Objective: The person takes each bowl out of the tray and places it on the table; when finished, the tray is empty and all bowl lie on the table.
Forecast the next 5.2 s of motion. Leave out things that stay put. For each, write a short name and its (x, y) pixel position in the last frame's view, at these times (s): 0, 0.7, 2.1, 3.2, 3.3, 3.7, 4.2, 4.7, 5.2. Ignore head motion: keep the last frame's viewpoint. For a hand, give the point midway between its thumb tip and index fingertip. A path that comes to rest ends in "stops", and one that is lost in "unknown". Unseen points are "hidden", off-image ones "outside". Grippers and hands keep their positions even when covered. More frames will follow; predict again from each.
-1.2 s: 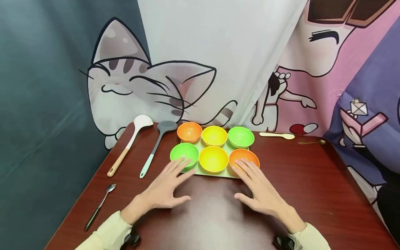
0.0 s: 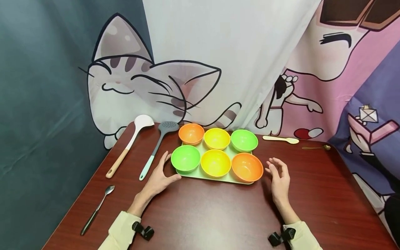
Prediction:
orange bowl: (248, 168) (248, 168) (249, 170) (259, 165) (262, 164) (283, 160) (305, 160) (323, 159) (336, 160)
left hand: (173, 164) (179, 166) stops
right hand: (273, 162) (266, 161) (261, 162) (271, 160) (274, 160) (297, 158) (321, 162) (341, 167) (351, 172)

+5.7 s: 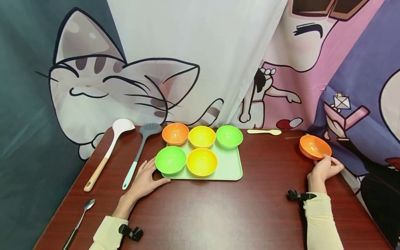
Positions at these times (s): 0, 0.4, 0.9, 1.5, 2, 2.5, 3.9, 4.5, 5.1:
yellow bowl: (202, 162) (202, 162) (202, 162) (202, 162) (202, 162) (202, 162) (202, 163) (202, 167) (204, 173)
right hand: (331, 158) (331, 159) (328, 161) (311, 158) (284, 152) (252, 154) (213, 159) (214, 161) (215, 163)

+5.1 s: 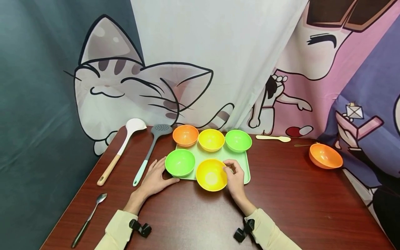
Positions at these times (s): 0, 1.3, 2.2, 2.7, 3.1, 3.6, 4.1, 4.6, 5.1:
yellow bowl: (212, 175) (222, 177) (272, 161) (293, 156) (296, 155) stops
right hand: (224, 165) (234, 168) (287, 162) (306, 162) (308, 163) (310, 162) (310, 161) (313, 165) (297, 164)

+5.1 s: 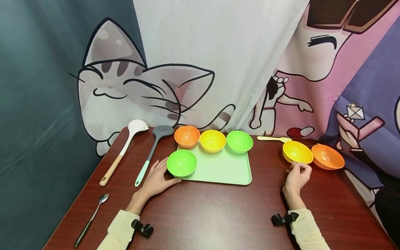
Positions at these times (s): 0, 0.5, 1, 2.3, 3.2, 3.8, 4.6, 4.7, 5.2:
green bowl: (181, 164) (181, 164) (181, 164) (182, 164) (183, 168) (183, 173) (194, 175) (197, 175) (243, 169)
right hand: (298, 164) (261, 163) (238, 165) (193, 160) (194, 161) (193, 162) (206, 165) (210, 165) (257, 167)

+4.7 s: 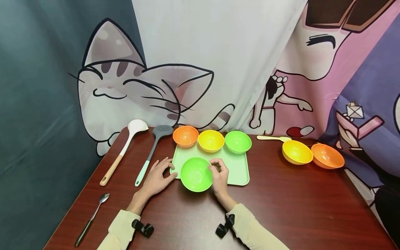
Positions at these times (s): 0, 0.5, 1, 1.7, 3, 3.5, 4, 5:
green bowl: (197, 174) (243, 169) (264, 158) (269, 152) (269, 148) stops
right hand: (210, 165) (256, 166) (278, 164) (283, 160) (284, 159) (269, 161) (252, 156) (246, 144)

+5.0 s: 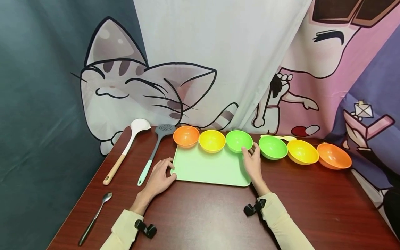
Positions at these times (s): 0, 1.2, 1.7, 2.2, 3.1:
green bowl: (239, 142) (236, 153) (238, 160) (251, 169) (280, 176)
left hand: (173, 173) (174, 172) (178, 179) stops
right hand: (249, 144) (247, 147) (250, 151) (261, 162) (292, 168)

